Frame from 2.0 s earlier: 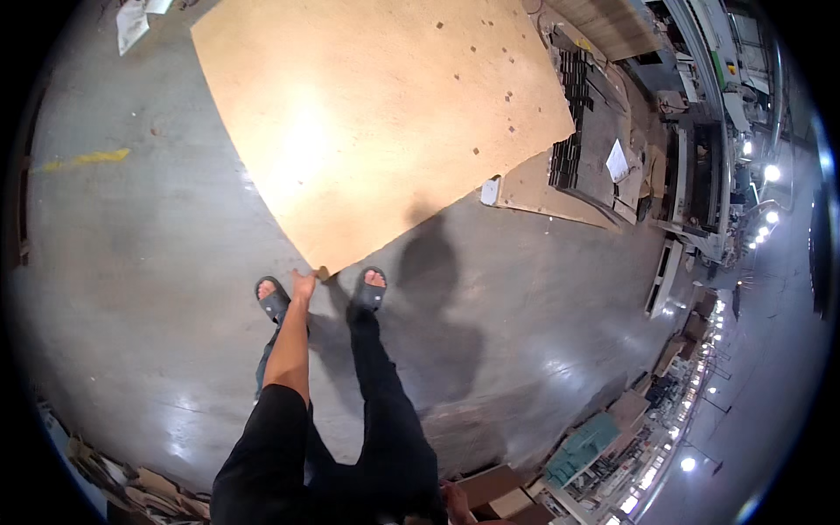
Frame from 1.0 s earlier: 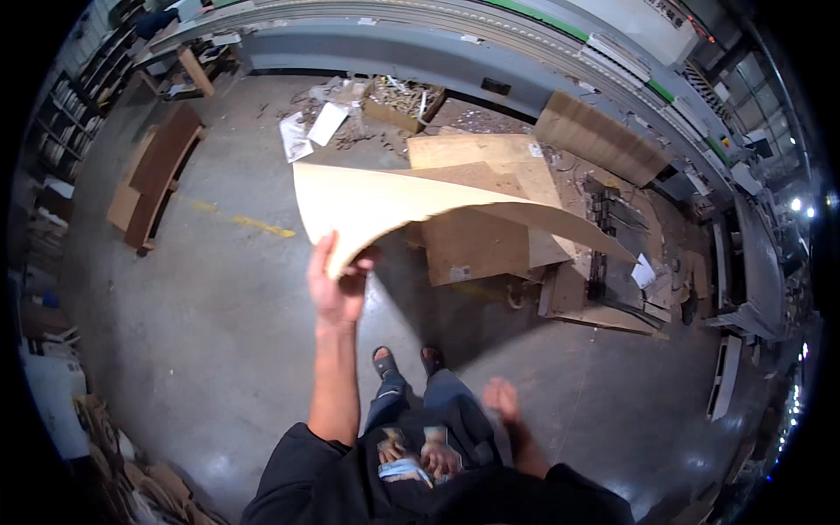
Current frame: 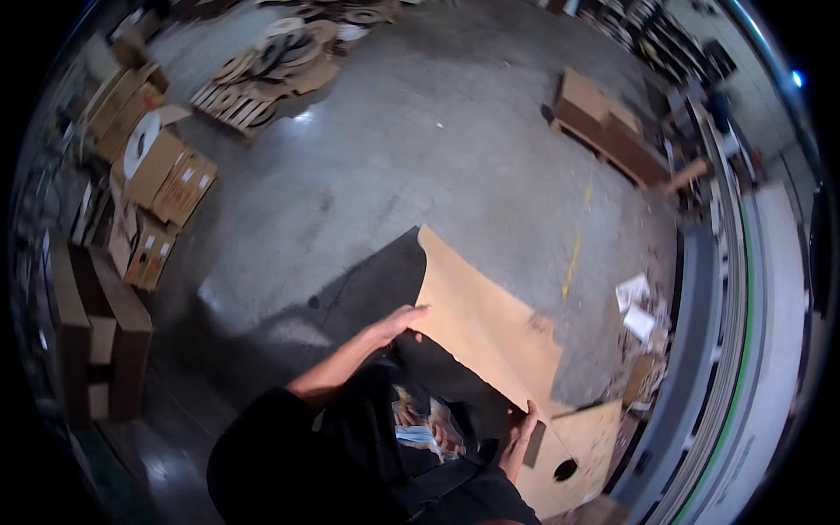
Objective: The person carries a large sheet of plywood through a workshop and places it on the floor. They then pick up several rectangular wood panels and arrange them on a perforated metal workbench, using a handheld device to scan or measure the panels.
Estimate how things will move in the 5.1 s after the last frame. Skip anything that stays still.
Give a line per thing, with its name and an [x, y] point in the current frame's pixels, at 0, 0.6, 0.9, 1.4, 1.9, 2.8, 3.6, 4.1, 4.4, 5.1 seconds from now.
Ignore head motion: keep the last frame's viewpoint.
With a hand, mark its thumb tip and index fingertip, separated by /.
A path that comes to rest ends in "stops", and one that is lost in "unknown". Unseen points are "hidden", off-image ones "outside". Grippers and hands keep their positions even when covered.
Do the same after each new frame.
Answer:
large thin plywood sheet: [488, 325] [461, 207] [435, 143] [313, 26] [230, 7] [192, 17] [200, 28] [201, 5] outside [190, 1]
left hand: [431, 309]/[438, 322] [354, 197]/[355, 212] [288, 315]/[295, 319] [260, 195]/[263, 201] [222, 170]/[223, 177] [143, 63]/[145, 63] [145, 98]/[145, 102] [154, 75]/[155, 76] [162, 35]/[162, 37] [182, 3]/outside
right hand: [531, 399]/[526, 395] [573, 206]/[562, 206] [506, 113]/[495, 113] outside outside outside [209, 4]/[210, 6] outside outside [192, 1]/[190, 5]

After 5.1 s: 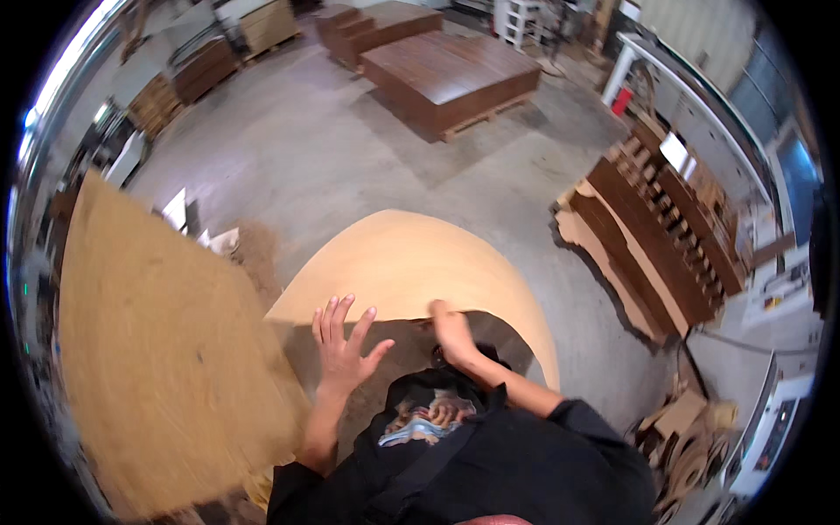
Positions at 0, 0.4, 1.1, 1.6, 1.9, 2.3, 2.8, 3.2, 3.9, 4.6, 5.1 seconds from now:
large thin plywood sheet: [413, 269] [361, 231] [262, 275] [260, 282] [239, 283] [229, 263] [208, 230] [206, 249] [213, 295] [197, 302] [193, 291]
left hand: [388, 343]/[370, 309] [278, 279]/[270, 277] [194, 326]/[189, 341] [217, 352]/[216, 362] [197, 357]/[196, 373] [172, 321]/[170, 344] [143, 255]/[137, 270] [149, 299]/[148, 316] [173, 367]/[177, 380] [174, 388]/[170, 399] [173, 374]/[162, 392]
right hand: [433, 300]/[422, 317] [285, 250]/[291, 271] [468, 239]/[469, 240] [419, 225]/[423, 220] [388, 221]/[389, 220] [367, 226]/[372, 222] [388, 198]/[389, 203] [354, 136]/[355, 141] [342, 151]/[344, 156] [339, 159]/[340, 164] [360, 165]/[360, 170]

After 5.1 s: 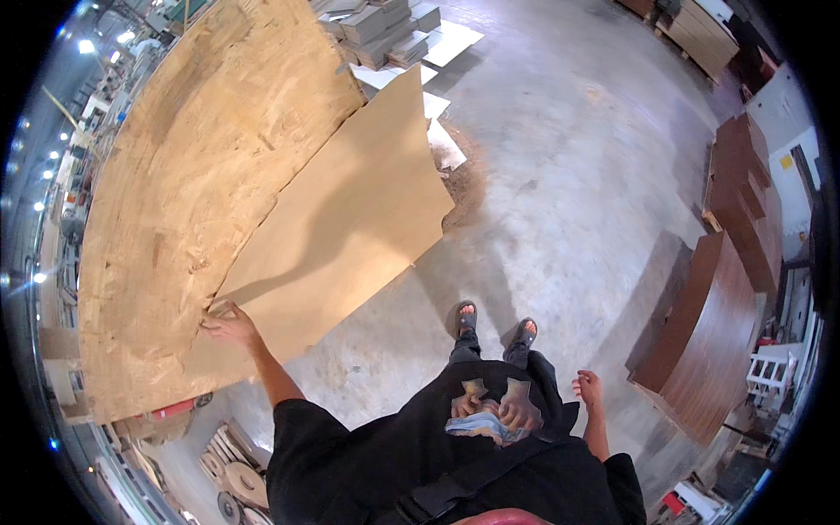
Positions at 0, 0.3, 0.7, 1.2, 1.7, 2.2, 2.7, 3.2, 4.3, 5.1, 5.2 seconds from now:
large thin plywood sheet: [341, 223] [697, 425] stops
left hand: [228, 296]/[200, 308] [391, 319]/[385, 311] [501, 303]/[504, 298] [553, 375]/[552, 369] [684, 408]/[681, 407] [663, 440]/[660, 434] [708, 426]/[706, 423] [733, 405]/[731, 399] [724, 424]/[719, 416] [736, 423]/[734, 418] [734, 423]/[732, 419]
right hand: [581, 376]/[577, 371] [557, 382]/[555, 380] [567, 427]/[562, 424] [586, 488]/[587, 484] [564, 504]/[560, 499] [624, 518]/[625, 515] [645, 515]/[640, 516] [677, 491]/[671, 492] [675, 490]/[668, 492] [741, 420]/[739, 419] [752, 403]/[750, 402]

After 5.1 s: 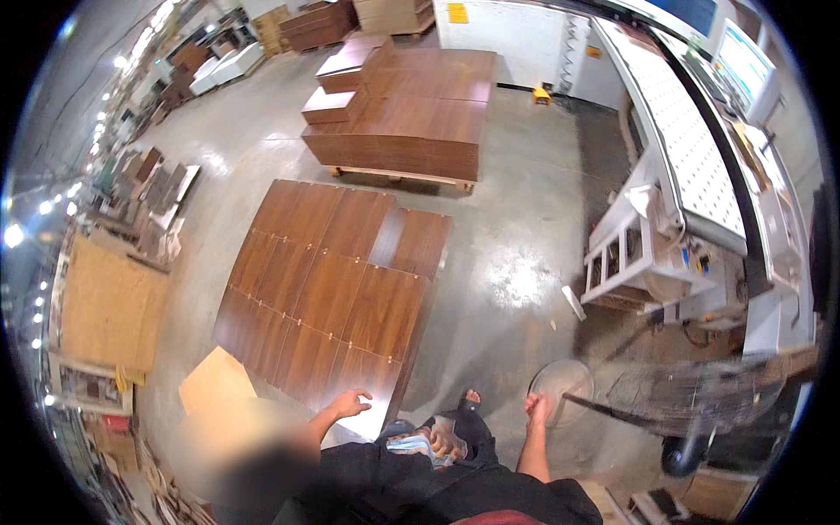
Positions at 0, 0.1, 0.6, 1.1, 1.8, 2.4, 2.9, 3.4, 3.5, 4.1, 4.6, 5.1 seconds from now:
stack of dark wood panels: [331, 101] [331, 101] [331, 101] [331, 101] [331, 101] [331, 101] [339, 105] [343, 115] [348, 117] [387, 119] [488, 100] [582, 97]
left hand: [369, 408]/[368, 399] [370, 408]/[368, 401] [428, 365]/[429, 364] [441, 219]/[437, 220] [462, 185]/[476, 190] [357, 147]/[362, 157] [311, 116]/[303, 130] [318, 130]/[315, 140] [323, 134]/[320, 144] [356, 132]/[362, 146] [444, 102]/[440, 118] [550, 77]/[550, 91]
right hand: [538, 392]/[534, 392] [552, 351]/[548, 351] [545, 278]/[544, 284] [559, 216]/[560, 224] [531, 131]/[529, 135] [491, 135]/[495, 143] [433, 115]/[436, 122] [370, 106]/[380, 117] [374, 106]/[384, 117] [415, 111]/[427, 129] [518, 111]/[524, 132] [603, 126]/[605, 143]

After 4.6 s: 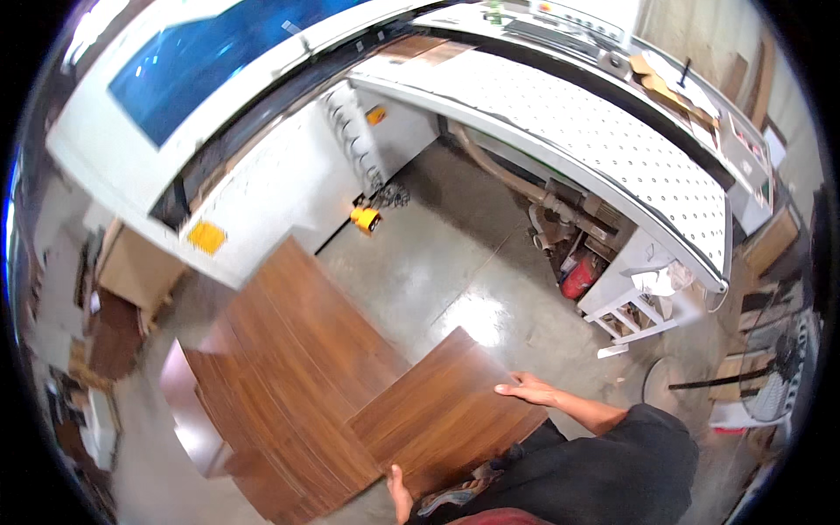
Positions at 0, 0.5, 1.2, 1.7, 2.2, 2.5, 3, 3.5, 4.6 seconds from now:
stack of dark wood panels: [446, 413] [566, 289] [516, 139] [498, 102] [488, 84] stops
black air blow gun with coiled hose: [306, 47] [306, 47] [306, 47] [306, 47] [306, 47] [306, 47] [306, 47] [294, 56] [429, 62]
left hand: [396, 456]/[398, 454] [484, 303]/[479, 302] [467, 129]/[464, 150] [451, 104]/[442, 116] [456, 77]/[451, 85] [455, 75]/[447, 84] [448, 75]/[445, 83] [308, 51]/[285, 49] [421, 57]/[425, 47]
right hand: [498, 389]/[503, 379] [628, 318]/[618, 314] [575, 170]/[578, 187] [544, 137]/[551, 158] [534, 112]/[541, 130] [532, 111]/[531, 128] [532, 110]/[533, 129] [526, 79]/[530, 82] [429, 61]/[422, 71]

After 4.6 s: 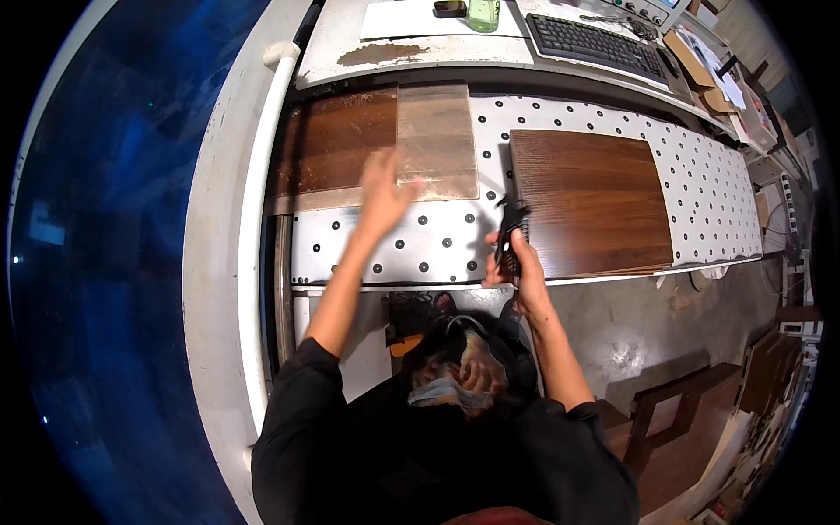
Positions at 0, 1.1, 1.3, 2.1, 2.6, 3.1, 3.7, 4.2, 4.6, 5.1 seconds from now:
single dark wood panel: [335, 142] [335, 142] [335, 142] [335, 142] [335, 142] [375, 208] [378, 189] [550, 238] [655, 235] [683, 227]
black air blow gun with coiled hose: [509, 230] [455, 258] [370, 280] [341, 347] [248, 442] hidden hidden hidden hidden hidden
left hand: [421, 185]/[400, 150] [464, 272]/[457, 242] [379, 289]/[387, 278] [343, 331]/[354, 335] [250, 423]/[232, 443] [312, 239]/[288, 232] [343, 218]/[336, 216] [456, 240]/[443, 212] [617, 271]/[610, 226] [539, 212]/[524, 184]
right hand: [515, 234]/[490, 245] [463, 288]/[470, 238] [449, 310]/[440, 266] [453, 277]/[457, 248] [456, 286]/[460, 254] [439, 290]/[449, 254] [473, 275]/[475, 244] [630, 317]/[627, 304] [668, 279]/[669, 277] [690, 262]/[699, 269]

